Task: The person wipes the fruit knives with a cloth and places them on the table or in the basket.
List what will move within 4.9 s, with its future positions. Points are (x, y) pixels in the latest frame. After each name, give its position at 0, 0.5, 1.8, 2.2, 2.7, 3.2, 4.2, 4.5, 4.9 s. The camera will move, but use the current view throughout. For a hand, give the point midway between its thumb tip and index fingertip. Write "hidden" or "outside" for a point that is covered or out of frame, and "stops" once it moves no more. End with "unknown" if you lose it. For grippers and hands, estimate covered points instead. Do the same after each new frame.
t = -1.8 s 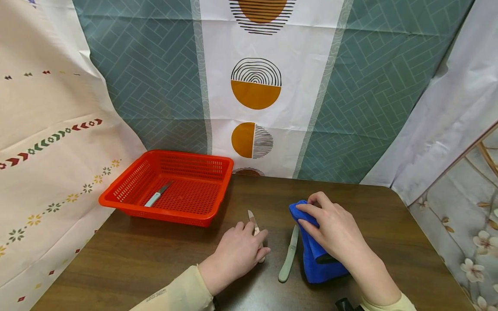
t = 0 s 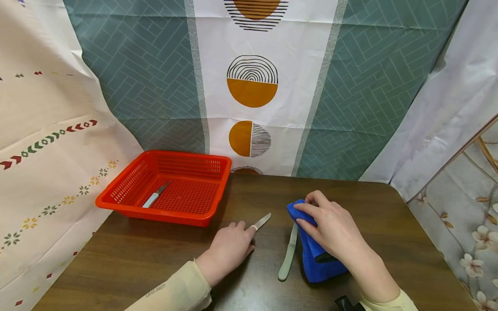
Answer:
fruit knife with pale pink handle: (254, 228) (253, 229) (249, 215) (248, 212) (250, 212) stops
blue cloth: (313, 245) (314, 245) (306, 241) (302, 237) (292, 241) (286, 244) (290, 241) (294, 239) (297, 237)
left hand: (249, 241) (240, 234) (243, 222) (240, 218) (244, 217) stops
right hand: (295, 216) (295, 216) (289, 212) (285, 208) (274, 211) (267, 215) (273, 211) (277, 209) (281, 207)

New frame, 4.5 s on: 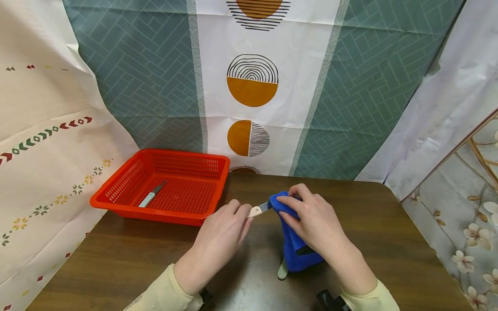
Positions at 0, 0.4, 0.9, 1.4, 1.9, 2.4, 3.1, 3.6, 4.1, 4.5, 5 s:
blue cloth: (295, 238) (298, 236) (302, 233) (306, 231) (291, 240) (287, 242) (289, 242) (293, 240) (298, 237) (302, 235) (308, 232)
right hand: (278, 208) (281, 206) (287, 202) (290, 200) (274, 211) (268, 215) (271, 213) (276, 211) (281, 207) (285, 205) (294, 201)

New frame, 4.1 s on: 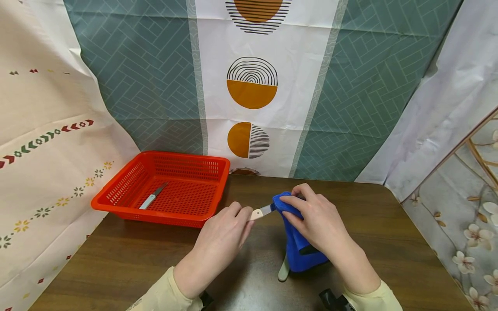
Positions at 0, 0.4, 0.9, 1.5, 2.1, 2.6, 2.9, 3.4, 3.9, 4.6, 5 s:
blue cloth: (298, 238) (302, 236) (307, 233) (293, 240) (287, 244) (288, 244) (290, 242) (295, 239) (300, 236) (306, 233) (307, 230)
right hand: (281, 208) (285, 206) (294, 202) (275, 211) (268, 216) (270, 215) (272, 214) (278, 210) (283, 207) (293, 201) (294, 200)

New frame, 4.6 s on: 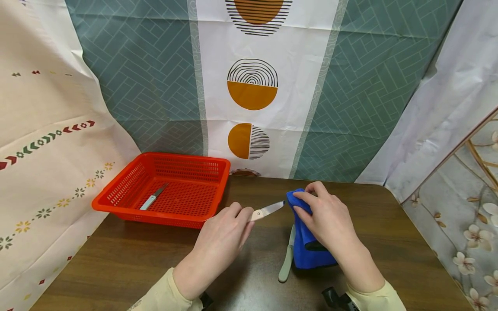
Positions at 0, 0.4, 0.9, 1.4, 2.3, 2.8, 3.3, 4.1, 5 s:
blue cloth: (307, 233) (307, 231) (306, 228) (305, 227) (302, 229) (295, 237) (288, 242) (287, 244) (292, 241)
right hand: (293, 202) (294, 200) (295, 198) (294, 197) (289, 199) (279, 207) (271, 214) (269, 216) (275, 211)

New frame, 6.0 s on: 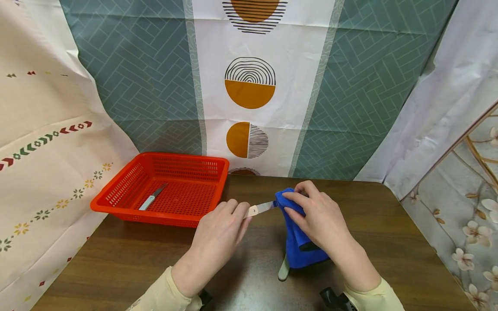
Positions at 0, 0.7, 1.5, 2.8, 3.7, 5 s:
blue cloth: (299, 234) (304, 231) (287, 240) (285, 243) (292, 239) (304, 233)
right hand: (283, 204) (291, 198) (271, 212) (268, 215) (275, 209) (290, 201)

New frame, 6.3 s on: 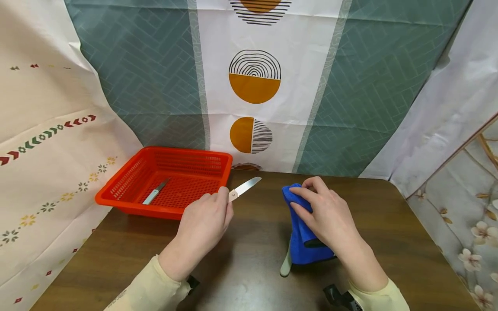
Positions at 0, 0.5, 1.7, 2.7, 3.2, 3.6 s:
fruit knife with pale pink handle: (233, 195) (210, 187) (176, 180) (174, 191) stops
blue cloth: (304, 229) (299, 229) (290, 234) (296, 235) (300, 236) (301, 237)
left hand: (222, 205) (201, 197) (170, 187) (167, 199) unknown
right hand: (290, 198) (284, 200) (273, 204) (280, 206) (285, 206) (287, 207)

